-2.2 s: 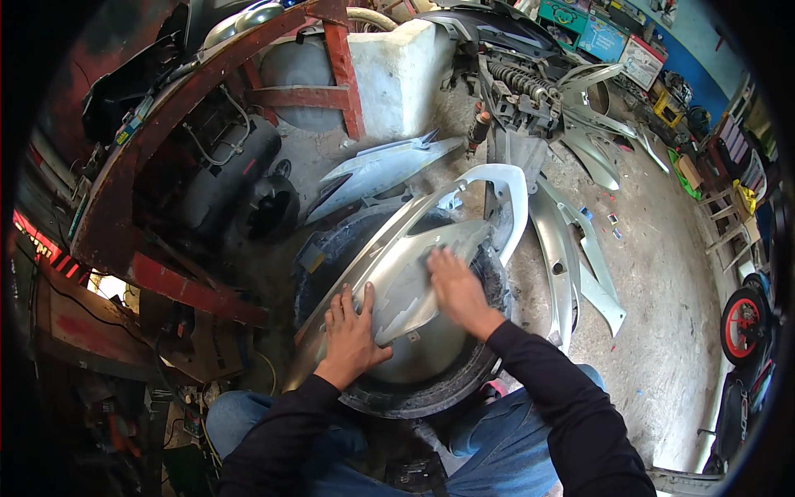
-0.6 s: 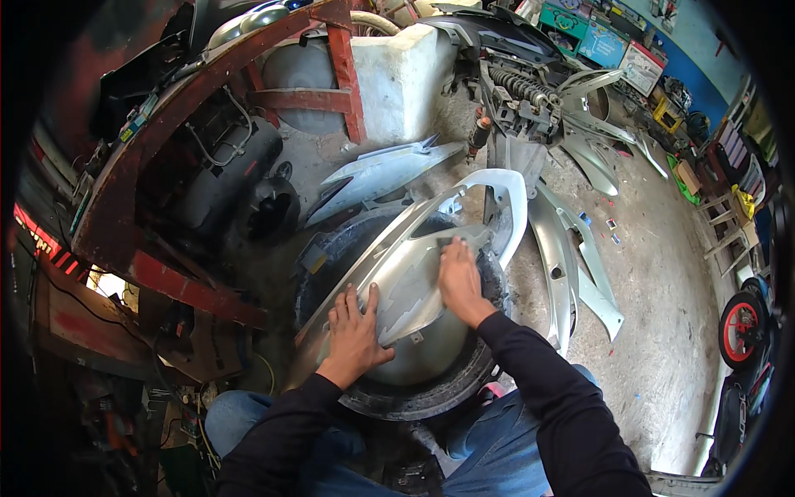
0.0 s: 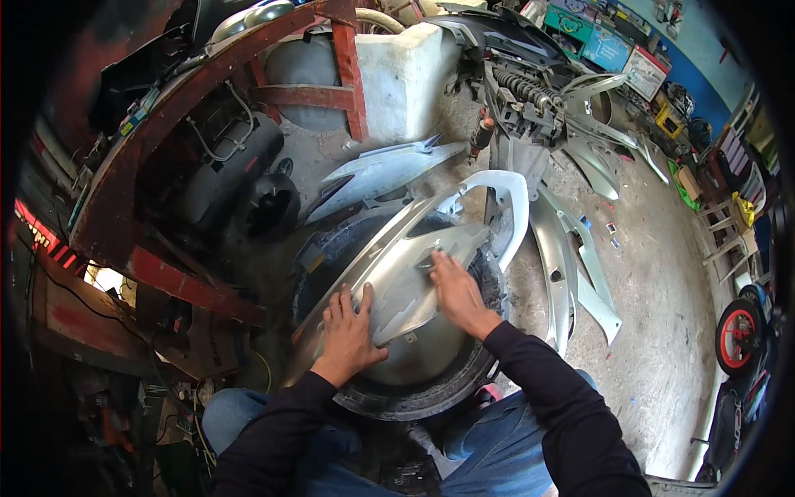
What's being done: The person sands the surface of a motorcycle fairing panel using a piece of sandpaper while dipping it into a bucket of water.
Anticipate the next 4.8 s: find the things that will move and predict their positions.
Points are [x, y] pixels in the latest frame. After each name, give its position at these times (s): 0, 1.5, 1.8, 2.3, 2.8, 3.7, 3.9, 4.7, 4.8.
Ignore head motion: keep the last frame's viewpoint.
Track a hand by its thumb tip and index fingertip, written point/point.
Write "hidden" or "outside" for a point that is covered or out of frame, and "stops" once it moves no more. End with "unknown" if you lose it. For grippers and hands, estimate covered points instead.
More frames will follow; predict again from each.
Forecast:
small dark piece of sandpaper: [432, 260] [444, 255] [440, 267] [451, 258] [455, 249] [440, 269] [440, 268] [438, 269] [454, 249]
right hand: [438, 264]/[441, 244] [451, 270]/[447, 258] [455, 281]/[441, 268] [455, 276]/[448, 261] [455, 269]/[448, 259] [452, 270]/[446, 261] [453, 270]/[448, 263] [453, 272]/[446, 265] [457, 265]/[451, 255]

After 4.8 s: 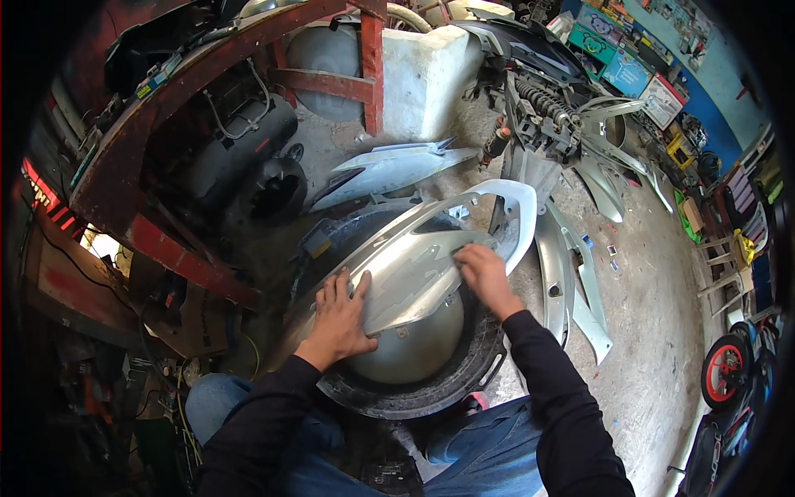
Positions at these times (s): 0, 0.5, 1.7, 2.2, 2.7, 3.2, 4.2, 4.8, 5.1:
small dark piece of sandpaper: [460, 253] [457, 256] [436, 267] [427, 276] [433, 264] [439, 261] [462, 248] [434, 274] [428, 280]
right hand: [461, 270]/[456, 259] [453, 276]/[450, 264] [432, 282]/[436, 262] [432, 291]/[427, 274] [437, 283]/[432, 268] [441, 280]/[435, 266] [473, 248]/[461, 237] [435, 294]/[427, 277] [435, 291]/[429, 273]

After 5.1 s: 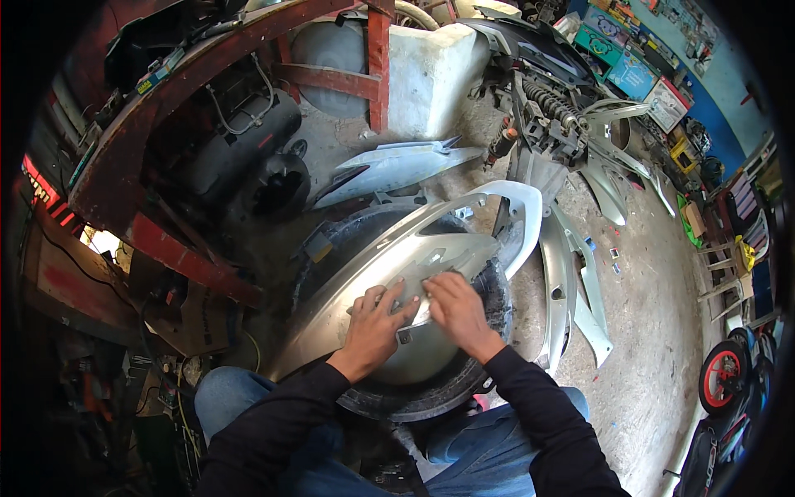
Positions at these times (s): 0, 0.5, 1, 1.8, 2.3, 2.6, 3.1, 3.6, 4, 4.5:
small dark piece of sandpaper: [432, 282] [435, 281] [432, 276] [443, 261] [443, 260] [443, 264] [450, 261] [452, 266] [433, 279] [428, 286]

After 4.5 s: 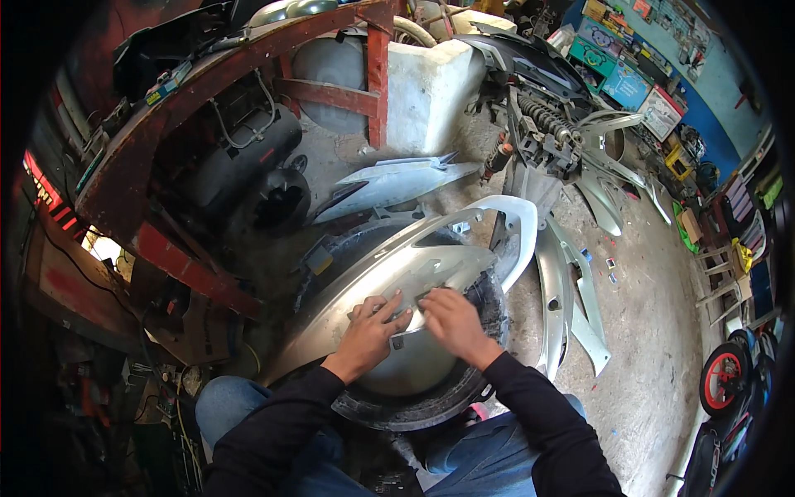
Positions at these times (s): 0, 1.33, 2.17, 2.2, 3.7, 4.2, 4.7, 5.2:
small dark piece of sandpaper: [426, 298] [446, 281] [455, 269] [446, 278] [443, 277] [441, 275] [440, 280] [443, 274]
right hand: [443, 296]/[438, 289] [447, 299]/[441, 291] [455, 284]/[451, 277] [455, 284]/[450, 278] [440, 296]/[434, 289] [436, 299]/[431, 287] [432, 304]/[430, 294] [436, 296]/[433, 285]

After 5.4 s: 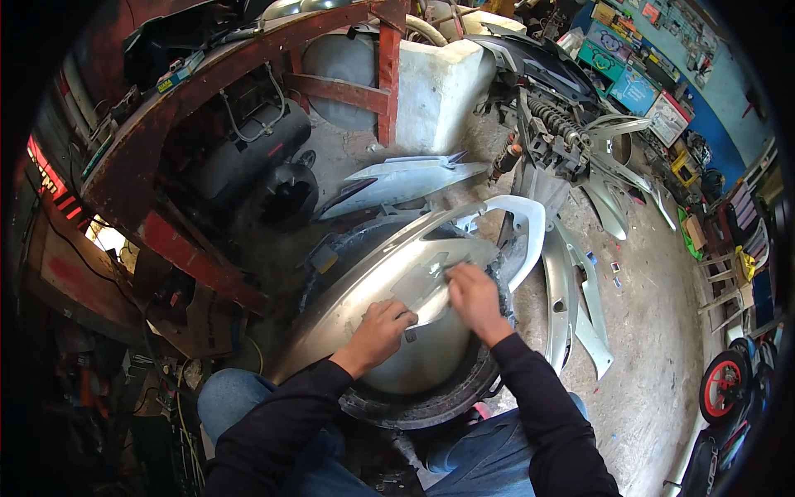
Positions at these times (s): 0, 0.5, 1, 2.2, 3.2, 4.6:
small dark piece of sandpaper: [452, 268] [450, 272] [451, 266] [468, 259] [462, 261] [457, 267]
right hand: [446, 292]/[444, 279] [450, 289]/[446, 279] [450, 283]/[447, 273] [464, 269]/[468, 255] [450, 278]/[453, 261] [454, 274]/[457, 260]

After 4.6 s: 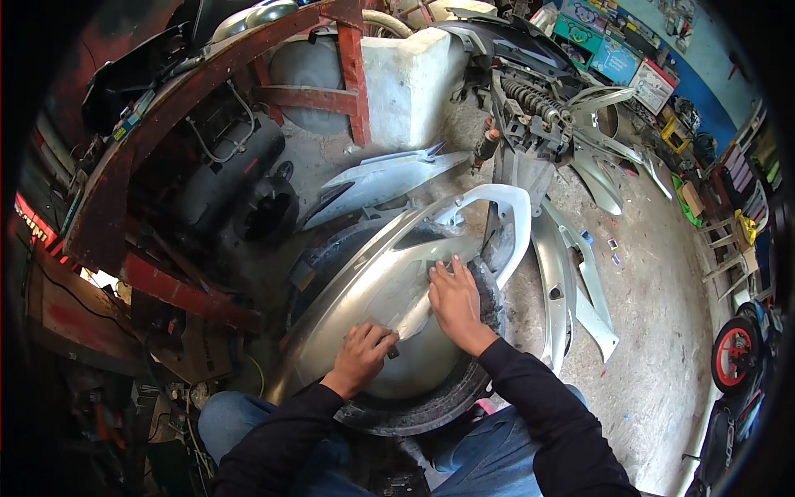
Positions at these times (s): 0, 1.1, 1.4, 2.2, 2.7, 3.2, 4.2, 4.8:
silver motorcycle fairing panel: [373, 288] [373, 289] [373, 289] [369, 305] stops
small dark piece of sandpaper: [441, 266] [460, 249] [457, 252] [448, 287] [445, 282] [446, 284] hidden hidden
left hand: [381, 342]/[396, 334] [379, 343]/[396, 335] [381, 341]/[396, 333] [349, 360]/[381, 349] [352, 359]/[384, 348] [356, 361]/[386, 350] [347, 354]/[378, 341] [356, 359]/[383, 342]
right hand: [439, 274]/[441, 259] [442, 272]/[445, 257] [440, 274]/[442, 259] [442, 310]/[440, 296] [435, 302]/[433, 290] [438, 307]/[436, 295] [448, 315]/[441, 267] [456, 306]/[450, 273]

